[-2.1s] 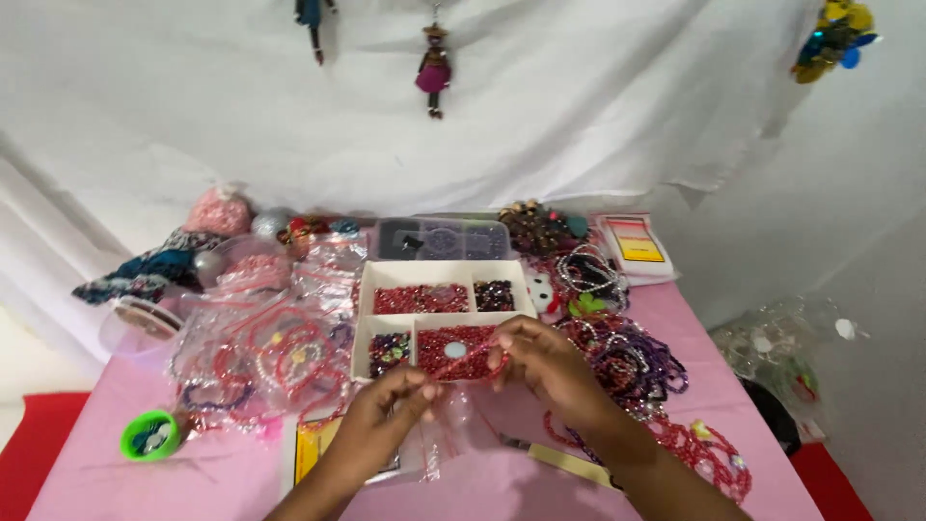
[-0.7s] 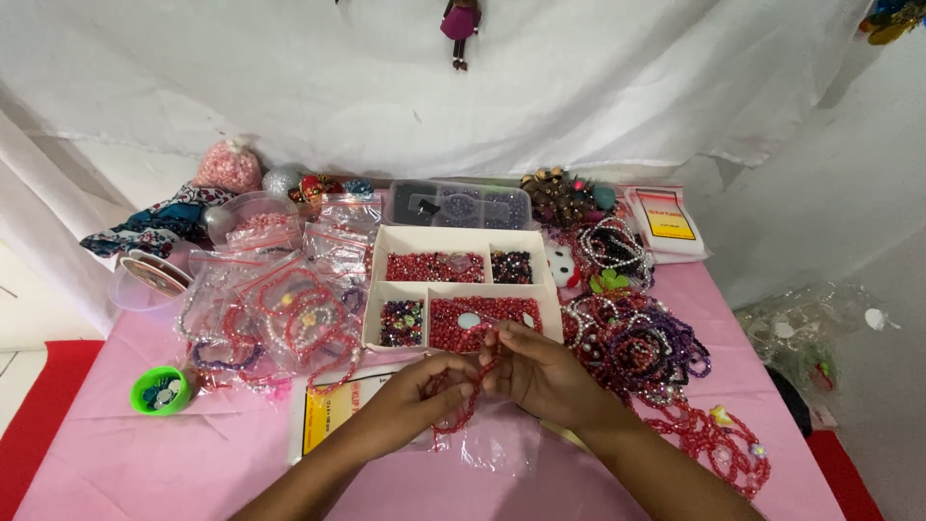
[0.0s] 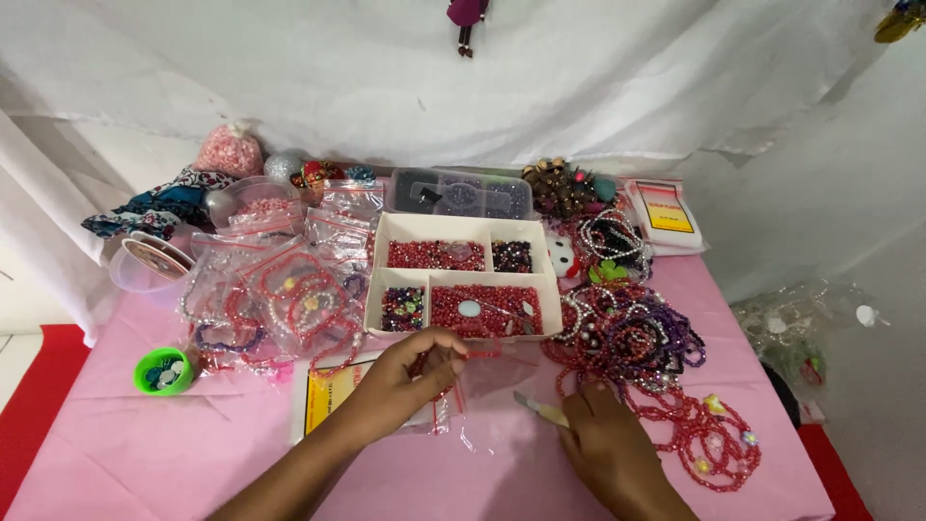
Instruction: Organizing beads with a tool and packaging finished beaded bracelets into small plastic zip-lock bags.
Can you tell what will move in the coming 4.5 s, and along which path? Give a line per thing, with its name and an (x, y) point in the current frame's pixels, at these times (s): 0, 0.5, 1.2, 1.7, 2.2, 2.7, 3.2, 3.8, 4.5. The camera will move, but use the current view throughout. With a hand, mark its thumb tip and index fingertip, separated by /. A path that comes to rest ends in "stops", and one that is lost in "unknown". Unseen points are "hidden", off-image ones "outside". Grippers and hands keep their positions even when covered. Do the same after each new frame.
red beaded bracelet: (460, 357) (466, 354) (479, 380) (480, 389) (466, 373) (455, 383) (449, 379) (450, 393) (453, 392)
pale yellow craft knife: (556, 417) (585, 389) (546, 409) (543, 405) (550, 381) (539, 374) (555, 385) (541, 405) (539, 405)
left hand: (458, 366)/(466, 356) (455, 369)/(464, 361) (470, 384)/(479, 379) (475, 389)/(484, 389) (468, 374)/(479, 375) (480, 391)/(475, 392) (478, 378)/(474, 388) (487, 395)/(490, 401) (487, 396)/(483, 413)
right hand: (562, 426)/(562, 392) (585, 402)/(594, 400) (495, 382)/(488, 380) (496, 379)/(496, 389) (501, 376)/(506, 362) (488, 382)/(501, 365) (516, 349)/(518, 356) (500, 366)/(495, 381) (502, 362)/(489, 375)

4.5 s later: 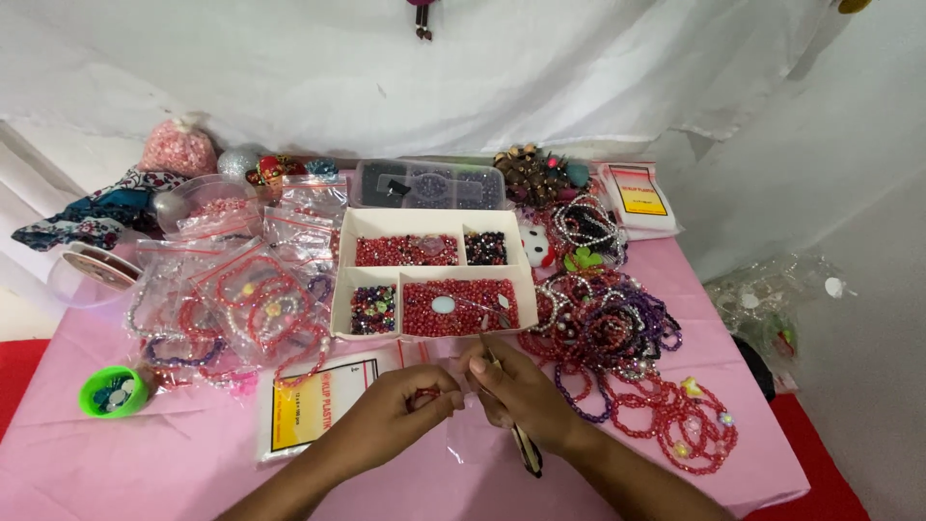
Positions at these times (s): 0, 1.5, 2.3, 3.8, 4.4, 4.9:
red beaded bracelet: (425, 394) (381, 342) (471, 387) (433, 365) stops
pale yellow craft knife: (511, 405) (523, 400) (517, 408) (504, 419) (490, 396) (490, 398)
left hand: (460, 396)/(457, 413) (404, 346)/(398, 318) (447, 397)/(460, 389) (446, 384)/(445, 384) (440, 379)/(437, 381) (440, 379)/(439, 381)
right hand: (474, 360)/(462, 374) (497, 339)/(489, 353) (481, 368)/(477, 366) (480, 411)/(481, 389) (473, 386)/(462, 372) (470, 384)/(463, 369)

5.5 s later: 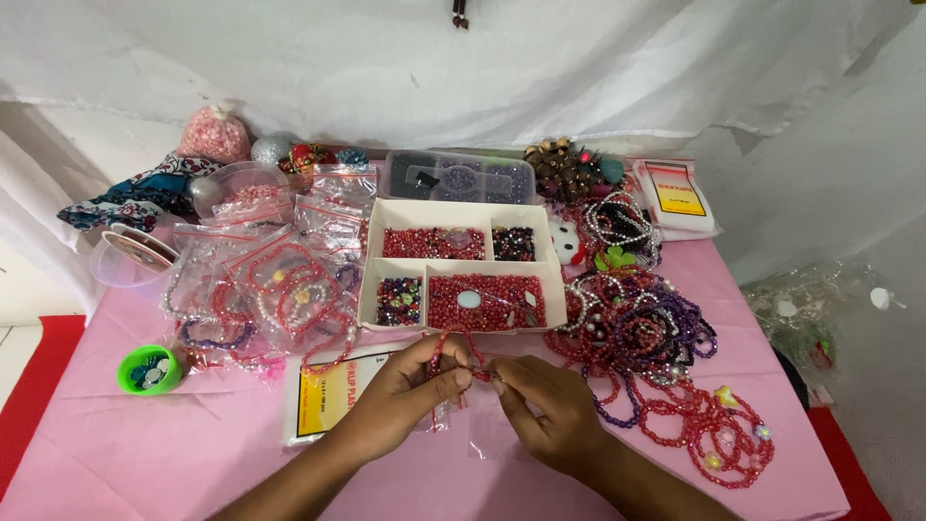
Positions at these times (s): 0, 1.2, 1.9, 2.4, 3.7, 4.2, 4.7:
red beaded bracelet: (456, 356) (458, 360) (452, 364) (447, 364) (462, 386) (463, 392) (459, 394)
left hand: (468, 376)/(466, 373) (472, 373)/(478, 366) (477, 378)/(482, 381) (475, 375)/(479, 374) (476, 391)/(479, 391) (466, 403)/(478, 397) (468, 405)/(478, 403)
right hand: (498, 383)/(491, 364) (490, 385)/(490, 367) (489, 385)/(487, 387) (491, 384)/(483, 365) (492, 383)/(486, 381) stops

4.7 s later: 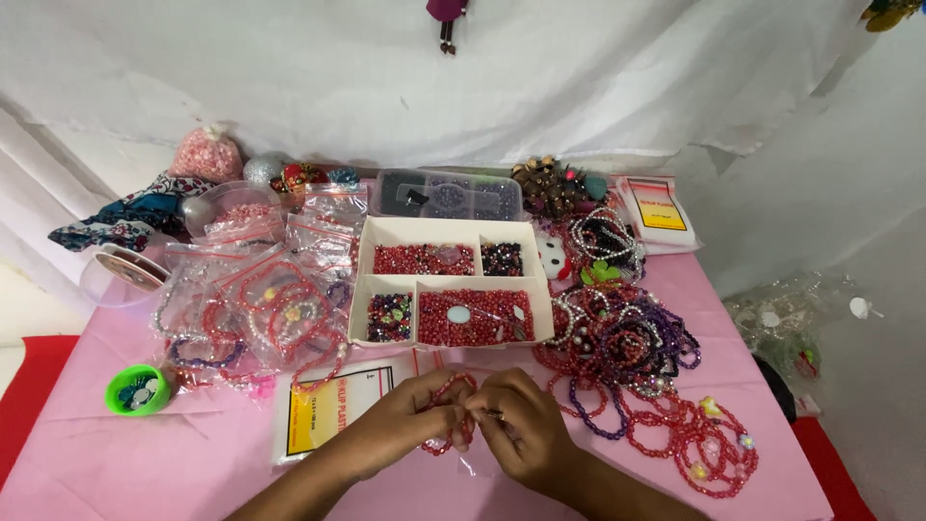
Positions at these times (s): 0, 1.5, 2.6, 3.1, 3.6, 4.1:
red beaded bracelet: (450, 410) (445, 398) (446, 394) (445, 389) (439, 370) (445, 375)
pale yellow craft knife: (501, 421) hidden hidden hidden (562, 412) (513, 416)
left hand: (459, 420)/(469, 418) (443, 404)/(452, 411) (440, 399)/(448, 403) (450, 393)/(453, 396) (453, 381)/(454, 376) (463, 393)/(457, 389)
right hand: (479, 407)/(472, 402) (485, 409)/(478, 395) (489, 402)/(476, 394) (497, 388)/(490, 385) (455, 420)/(444, 392) (475, 401)/(470, 379)

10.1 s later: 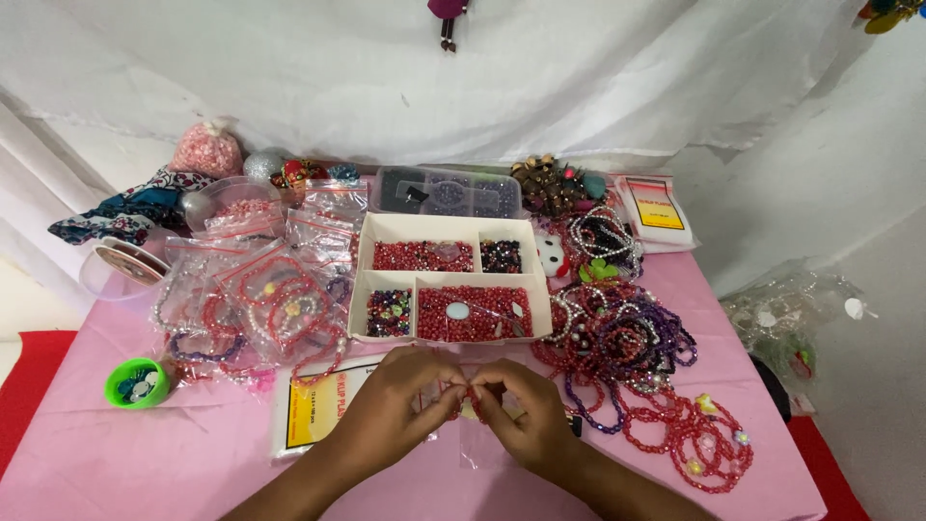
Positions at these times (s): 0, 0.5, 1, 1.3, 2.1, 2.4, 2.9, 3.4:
right hand: (476, 388)/(472, 389) (478, 387)/(474, 388) (478, 385)/(471, 380) (478, 385)/(467, 373) (474, 387)/(462, 371) (475, 387)/(463, 372) (471, 390)/(469, 386) (476, 390)/(471, 386)

